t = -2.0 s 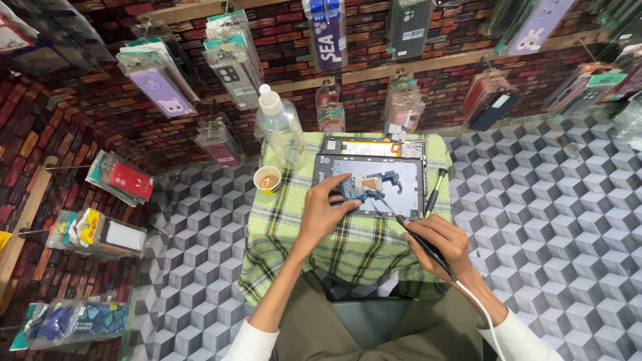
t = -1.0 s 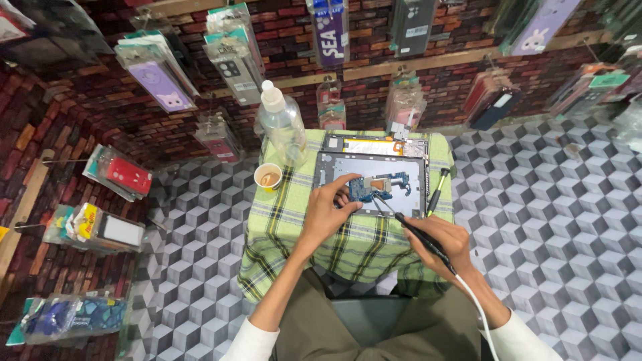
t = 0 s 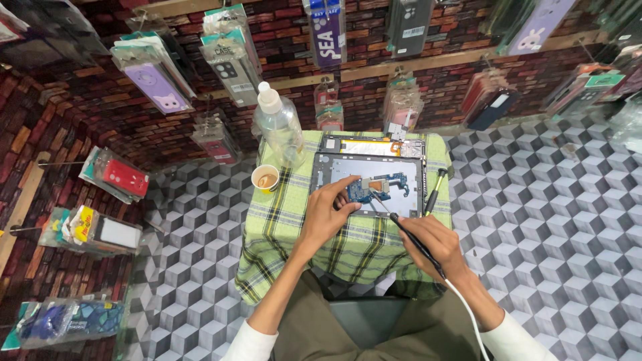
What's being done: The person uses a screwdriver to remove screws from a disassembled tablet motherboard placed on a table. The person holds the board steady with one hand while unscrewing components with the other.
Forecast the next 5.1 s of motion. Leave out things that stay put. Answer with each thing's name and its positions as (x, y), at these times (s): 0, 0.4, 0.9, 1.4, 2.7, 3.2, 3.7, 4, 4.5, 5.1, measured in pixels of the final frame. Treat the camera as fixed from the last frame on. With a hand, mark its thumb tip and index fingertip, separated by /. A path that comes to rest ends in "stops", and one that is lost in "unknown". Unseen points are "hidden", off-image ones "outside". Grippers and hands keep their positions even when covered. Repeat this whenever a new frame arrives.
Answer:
black soldering iron with white cord: (409, 236) (405, 237) (405, 237) (410, 236) (403, 238) (397, 237) (395, 235) (393, 234) (392, 233) (398, 240)
right hand: (403, 230)/(403, 220) (399, 236)/(397, 220) (399, 237)/(399, 225) (404, 235)/(404, 223) (398, 236)/(395, 220) (393, 238)/(390, 219) (390, 236)/(387, 217) (389, 235)/(387, 216) (387, 234)/(386, 215) (392, 239)/(391, 224)

